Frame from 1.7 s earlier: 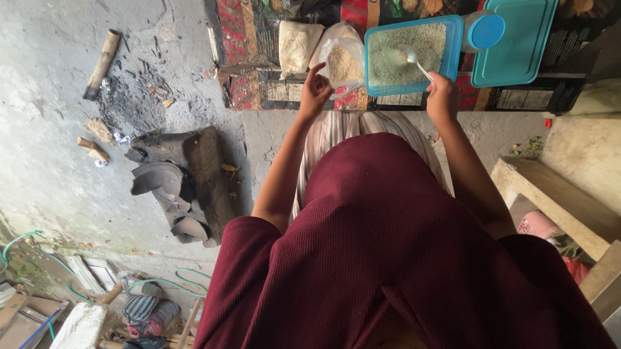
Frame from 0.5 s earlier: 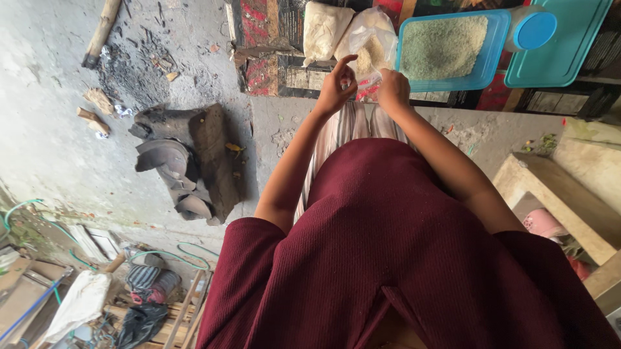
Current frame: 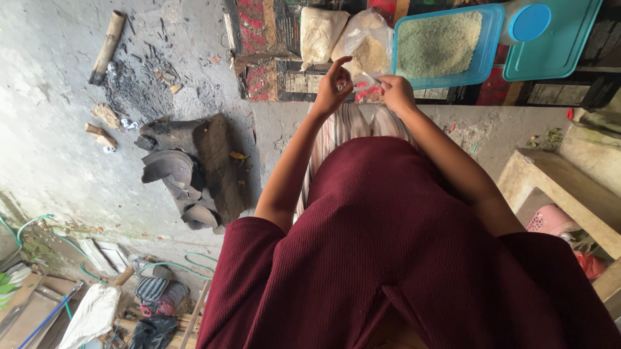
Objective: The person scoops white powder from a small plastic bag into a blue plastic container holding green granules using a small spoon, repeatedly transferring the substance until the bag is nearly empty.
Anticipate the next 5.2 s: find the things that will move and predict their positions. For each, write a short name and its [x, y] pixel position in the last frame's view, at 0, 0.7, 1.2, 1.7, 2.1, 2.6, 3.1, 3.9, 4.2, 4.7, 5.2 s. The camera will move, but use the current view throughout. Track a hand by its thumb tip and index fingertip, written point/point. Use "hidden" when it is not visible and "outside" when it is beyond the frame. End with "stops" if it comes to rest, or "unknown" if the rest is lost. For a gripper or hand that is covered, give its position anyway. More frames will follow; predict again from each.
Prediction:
small metal spoon: [371, 79] [384, 74] [397, 70] [442, 60] [440, 55] [379, 59] [364, 67] [385, 70] [387, 72] [436, 61] [441, 56]
right hand: [383, 83]/[378, 80] [401, 82]/[394, 82] [415, 82]/[407, 81] [460, 75]/[456, 67] [450, 71]/[444, 57] [387, 61]/[386, 56] [379, 71]/[374, 68] [406, 74]/[399, 75] [409, 76]/[402, 75] [457, 74]/[449, 69] [458, 70]/[452, 56]

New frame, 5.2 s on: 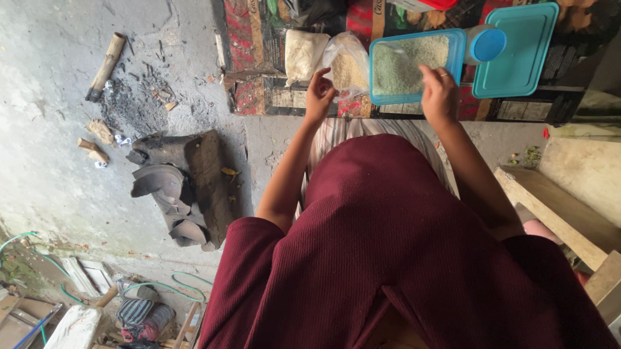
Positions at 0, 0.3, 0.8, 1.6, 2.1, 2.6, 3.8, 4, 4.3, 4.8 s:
small metal spoon: [414, 67] [359, 78] [355, 76] [354, 87] [362, 89] [395, 78] [426, 62] [426, 60] [428, 59] [394, 69]
left hand: [335, 90]/[331, 69] [335, 91]/[330, 71] [333, 96]/[330, 75] [333, 95]/[330, 75] [332, 95]/[329, 74] [327, 90]/[317, 75] [363, 48]/[365, 50] [371, 52]/[369, 58] [367, 38]/[366, 42] [344, 85]/[338, 88]
right hand: [431, 80]/[424, 67] [375, 86]/[371, 81] [366, 82]/[364, 80] [370, 90]/[365, 89] [381, 94]/[376, 97] [414, 88]/[406, 85] [445, 80]/[441, 70] [444, 78]/[439, 67] [445, 76]/[441, 67] [418, 80]/[414, 74]

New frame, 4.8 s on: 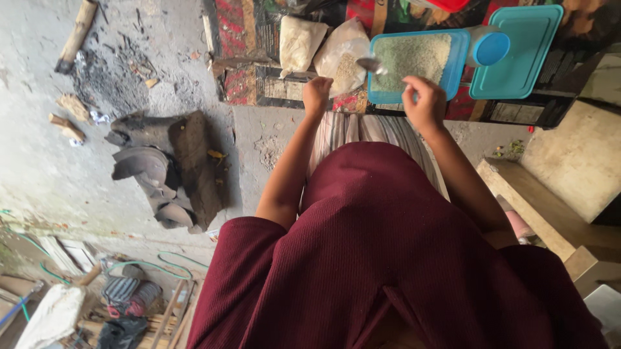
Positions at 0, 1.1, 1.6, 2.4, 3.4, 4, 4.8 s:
small metal spoon: [386, 73] [356, 66] [351, 83] [358, 80] [436, 73] [355, 81] [343, 81]
left hand: [333, 79]/[327, 81] [321, 71]/[328, 77] [321, 76]/[326, 80] [328, 97]/[318, 81] [330, 86]/[318, 81] [323, 86]/[322, 85] [324, 87]/[323, 87]
right hand: [410, 86]/[406, 80] [365, 73]/[364, 73] [363, 84]/[359, 81] [379, 83]/[372, 81] [451, 91]/[448, 80] [368, 86]/[367, 85] [357, 84]/[351, 80]

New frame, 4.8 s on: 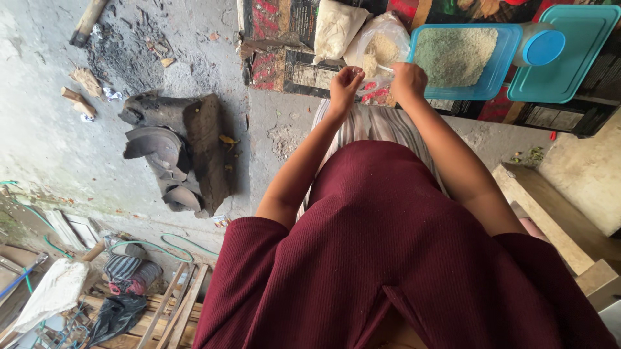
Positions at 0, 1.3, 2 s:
small metal spoon: [382, 68] [379, 79] [389, 80]
right hand: [397, 72]/[391, 68] [393, 83]/[389, 81] [407, 87]/[402, 86]

